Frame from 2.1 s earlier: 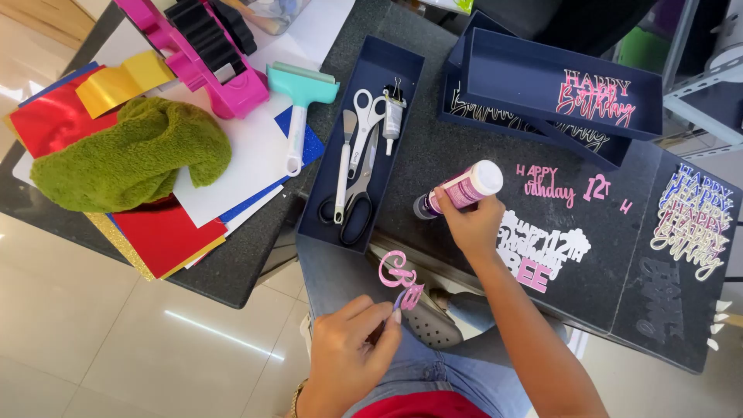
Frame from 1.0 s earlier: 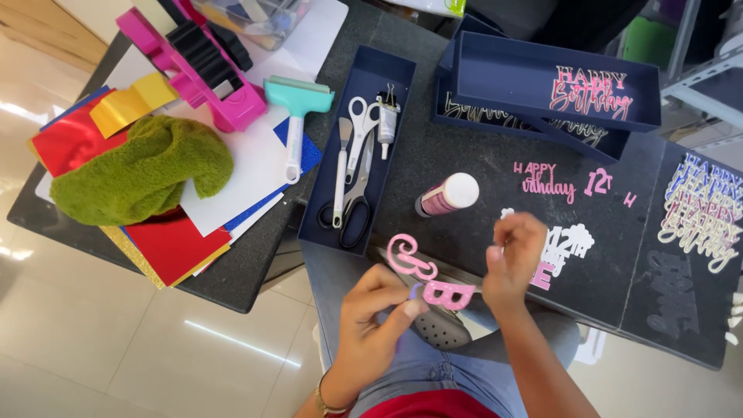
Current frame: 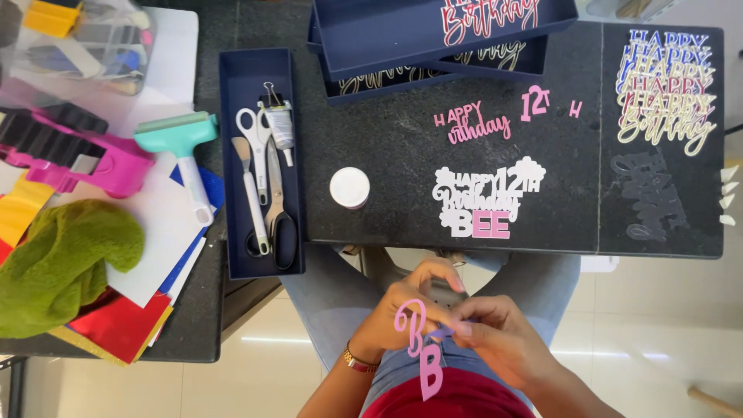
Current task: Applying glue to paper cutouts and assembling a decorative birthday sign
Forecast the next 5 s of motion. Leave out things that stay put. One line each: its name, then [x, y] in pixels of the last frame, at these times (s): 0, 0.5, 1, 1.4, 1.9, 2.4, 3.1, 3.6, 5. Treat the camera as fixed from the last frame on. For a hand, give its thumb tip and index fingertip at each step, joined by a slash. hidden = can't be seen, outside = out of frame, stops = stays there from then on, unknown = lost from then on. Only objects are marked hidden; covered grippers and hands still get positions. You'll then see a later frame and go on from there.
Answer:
pink double-B paper cutout: [423, 348] [445, 301] [449, 303] [452, 309] [463, 321] [464, 324] [464, 326] [465, 322] [465, 315]
purple tweezers: [445, 332] [489, 295] [492, 300] [496, 306] [507, 317] [506, 322] [507, 323] [509, 319] [511, 318]
left hand: [437, 329]/[456, 323] [436, 262]/[430, 244] [437, 250]/[440, 245] [427, 283]/[426, 280] [429, 303]/[419, 261] [457, 317]/[446, 294] [456, 317]/[450, 303] [443, 309]/[430, 302] [445, 298]/[450, 294]
right hand: [458, 328]/[449, 333] [497, 297]/[496, 301] [504, 303]/[502, 303] [510, 308]/[509, 307] [521, 320]/[519, 318] [519, 324]/[515, 322] [517, 325]/[514, 325] [524, 324]/[520, 322] [523, 322]/[519, 321]

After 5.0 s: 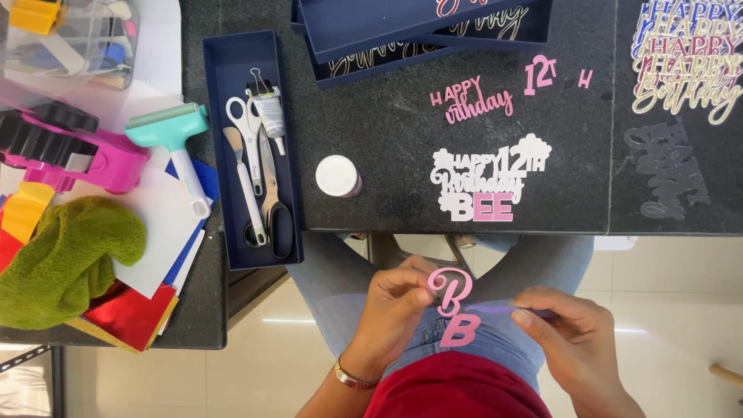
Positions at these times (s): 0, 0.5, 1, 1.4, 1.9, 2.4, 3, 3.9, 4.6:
pink double-B paper cutout: [454, 309] [453, 311] [475, 227] [454, 198] [450, 199] [450, 189] stops
purple tweezers: [503, 310] [502, 311] [509, 231] [489, 196] [482, 197] [485, 194] [485, 194] [486, 196] [491, 196]
left hand: [430, 293]/[436, 289] [404, 270]/[433, 270] [396, 225]/[403, 212] [432, 197]/[429, 176] [432, 185]/[428, 166] [435, 181]/[427, 163] [434, 181]/[435, 165] [431, 176]/[444, 170] [429, 178]/[445, 172]
right hand: [515, 314]/[512, 313] [513, 314]/[512, 316] [523, 237]/[524, 232] [498, 203]/[493, 199] [493, 199]/[487, 196] [494, 194]/[488, 195] [494, 196]/[488, 195] [496, 197]/[490, 196] [499, 203]/[496, 199]

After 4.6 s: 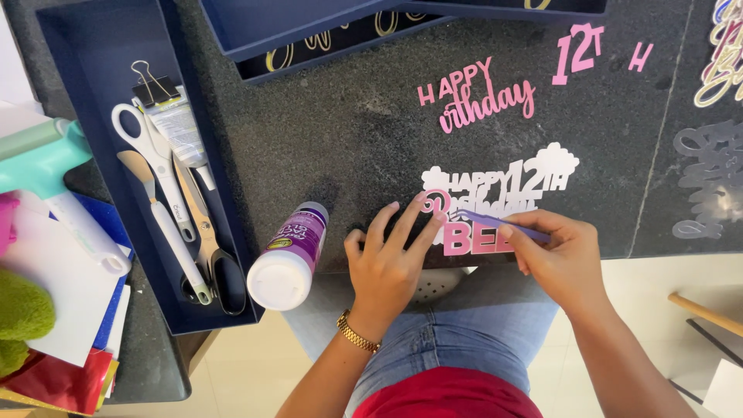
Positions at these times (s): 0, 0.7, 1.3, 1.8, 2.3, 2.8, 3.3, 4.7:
purple tweezers: [497, 224] [483, 294] [481, 295] [482, 291] [481, 290] [482, 290] [490, 298] [468, 277]
left hand: [420, 226]/[441, 215] [446, 254]/[453, 243] [446, 252]/[455, 241] [452, 249]/[457, 239] [454, 251]/[456, 243] [454, 246]/[455, 242] [453, 249]/[452, 240] [451, 235]/[435, 194]
right hand: [507, 234]/[504, 228] [472, 256]/[467, 247] [471, 257]/[467, 247] [472, 248]/[469, 229] [470, 249]/[470, 230] [473, 248]/[470, 228] [477, 253]/[476, 233] [458, 235]/[455, 225]

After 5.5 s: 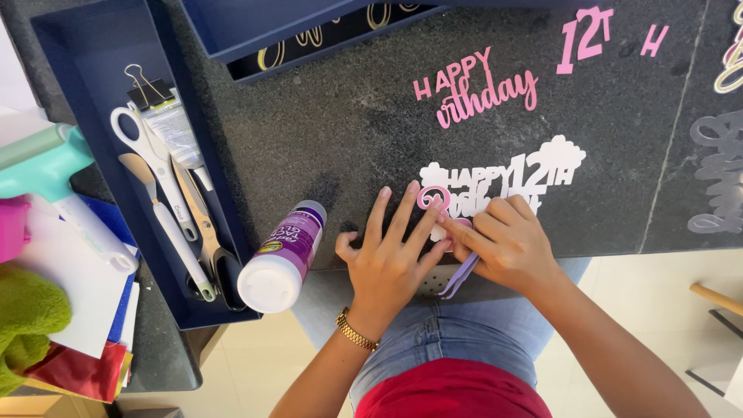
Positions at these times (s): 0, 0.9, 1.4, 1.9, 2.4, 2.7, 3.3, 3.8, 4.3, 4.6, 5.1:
purple tweezers: [461, 275] [466, 282] [464, 282] [465, 283] [477, 278] [463, 264] [462, 264] [463, 264] [509, 282] [494, 301] [489, 303]
left hand: [447, 234]/[443, 200] [434, 244]/[439, 219] [435, 244]/[442, 220] [438, 240]/[445, 214] [436, 240]/[437, 211] [412, 217]/[408, 189] [414, 227]/[432, 209] [414, 229]/[432, 211] [412, 225]/[429, 209] [443, 255]/[451, 243] [452, 265]/[456, 252]
right hand: [458, 231]/[442, 219] [454, 238]/[448, 225] [453, 237]/[447, 224] [453, 238]/[447, 224] [467, 232]/[460, 212] [452, 225]/[448, 198] [451, 224]/[447, 196] [451, 224]/[447, 195] [494, 233]/[490, 211] [487, 257]/[484, 253] [479, 258]/[473, 250]

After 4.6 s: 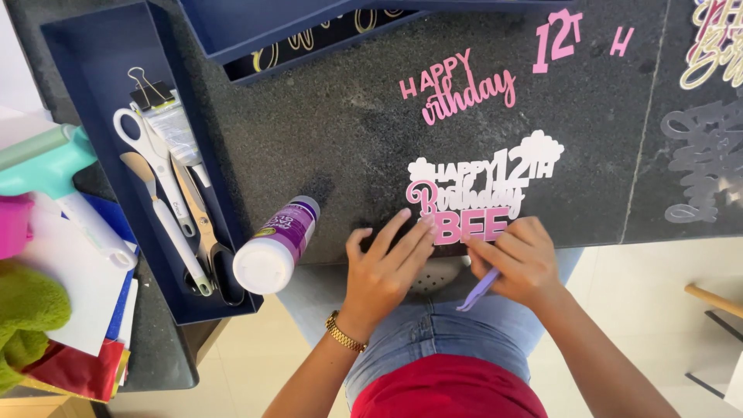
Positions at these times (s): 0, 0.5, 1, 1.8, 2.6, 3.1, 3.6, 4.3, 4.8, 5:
purple tweezers: [479, 289] [475, 291] [472, 288] [478, 305] [597, 357] [596, 348] [578, 330] [600, 259] [580, 265] [577, 264]
left hand: [429, 244]/[437, 233] [438, 255]/[442, 241] [435, 258]/[441, 248] [431, 267]/[443, 249] [496, 296]/[513, 235] outside unknown
right hand: [472, 247]/[469, 244] [465, 249]/[459, 240] [459, 252]/[456, 230] [460, 264]/[457, 255] [589, 317]/[558, 300] [584, 309]/[577, 271] [566, 295]/[556, 261] [583, 220]/[584, 206] [571, 218]/[570, 204] [568, 218]/[568, 204]

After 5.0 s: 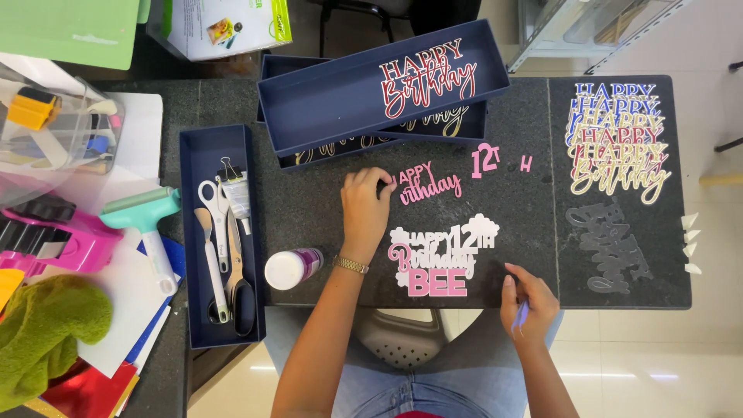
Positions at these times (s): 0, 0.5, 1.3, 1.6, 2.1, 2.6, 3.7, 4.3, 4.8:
purple tweezers: [521, 315] [519, 316] [532, 297] [524, 290] [473, 320] [475, 347] [456, 371] [410, 348] [285, 327]
small pink letter H cutout: [394, 180] [394, 181] [398, 253] [387, 270] [425, 315] [423, 349] [428, 357] [390, 324] [250, 295]
left hand: [392, 186]/[389, 183] [390, 187]/[391, 170] [400, 258]/[388, 225] [388, 276]/[376, 243] [423, 321]/[414, 284] [423, 355]/[408, 307] [422, 368]/[395, 327] [418, 360]/[441, 347] [274, 320]/[292, 323]
right hand: [510, 277]/[509, 266] [509, 277]/[507, 267] [525, 310]/[529, 273] [527, 297]/[517, 281] [488, 329]/[476, 316] [488, 360]/[483, 350] [462, 388]/[456, 375] [426, 360]/[428, 356] [310, 300]/[315, 251]

